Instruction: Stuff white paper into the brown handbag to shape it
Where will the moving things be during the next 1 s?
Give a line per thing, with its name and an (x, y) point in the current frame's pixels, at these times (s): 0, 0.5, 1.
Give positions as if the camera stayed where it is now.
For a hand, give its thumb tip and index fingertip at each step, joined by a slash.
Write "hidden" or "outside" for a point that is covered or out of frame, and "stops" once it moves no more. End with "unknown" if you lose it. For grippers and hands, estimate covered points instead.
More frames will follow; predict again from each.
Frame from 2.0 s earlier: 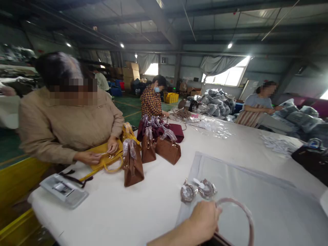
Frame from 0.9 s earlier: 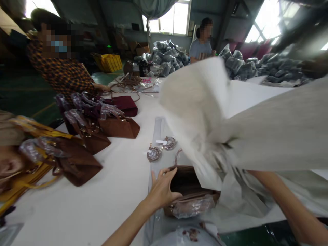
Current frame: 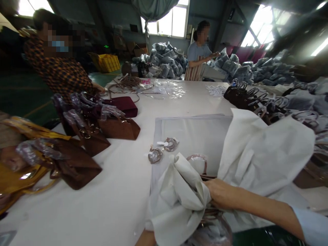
white stuffing paper: (225, 181) (233, 171) (242, 161)

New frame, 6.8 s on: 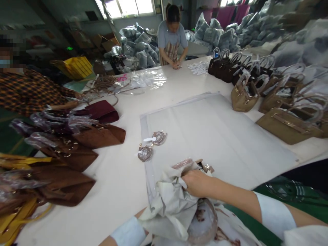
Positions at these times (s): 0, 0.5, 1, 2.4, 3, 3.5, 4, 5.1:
brown handbag: hidden (185, 196) (185, 194) (186, 193) (188, 192) (189, 184) (188, 184) (181, 187)
white stuffing paper: (172, 202) (171, 193) (186, 190) (186, 189) (189, 190) (189, 192) (179, 189) (173, 187)
coiled strap in plastic wrap: (146, 153) (146, 153) (146, 153) (146, 153) (146, 153) (146, 153) (144, 154) (202, 192)

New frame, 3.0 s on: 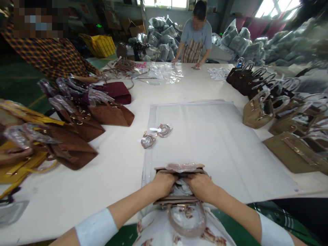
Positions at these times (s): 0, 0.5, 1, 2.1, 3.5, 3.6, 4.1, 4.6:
brown handbag: (180, 188) (182, 181) (182, 181) (178, 180) (174, 183) (176, 186) (179, 183) (178, 177)
white stuffing paper: (181, 187) (180, 189) (172, 184) (171, 178) (178, 183) (178, 184) (179, 185) (178, 177)
coiled strap in plastic wrap: (148, 141) (148, 141) (147, 141) (195, 191) hidden hidden hidden hidden
left hand: (171, 191)/(177, 179) (178, 190)/(179, 182) (152, 147)/(152, 146) (181, 190)/(190, 189) (170, 185)/(171, 181) (163, 186)/(168, 180) (156, 182)/(159, 188) (159, 175)/(161, 181)
right hand: (191, 186)/(186, 184) (183, 189)/(181, 186) (188, 191)/(179, 184) (196, 193)/(194, 183) (183, 174)/(182, 175) (191, 179)/(190, 180) (200, 179)/(198, 183) (190, 189)/(197, 191)

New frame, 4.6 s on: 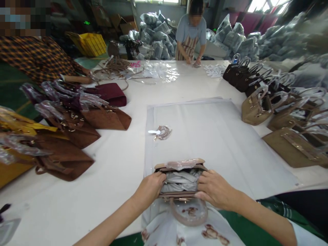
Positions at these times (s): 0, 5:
left hand: (161, 180)/(163, 186) (153, 217)/(154, 205)
right hand: (195, 194)/(201, 195) (191, 165)/(194, 166)

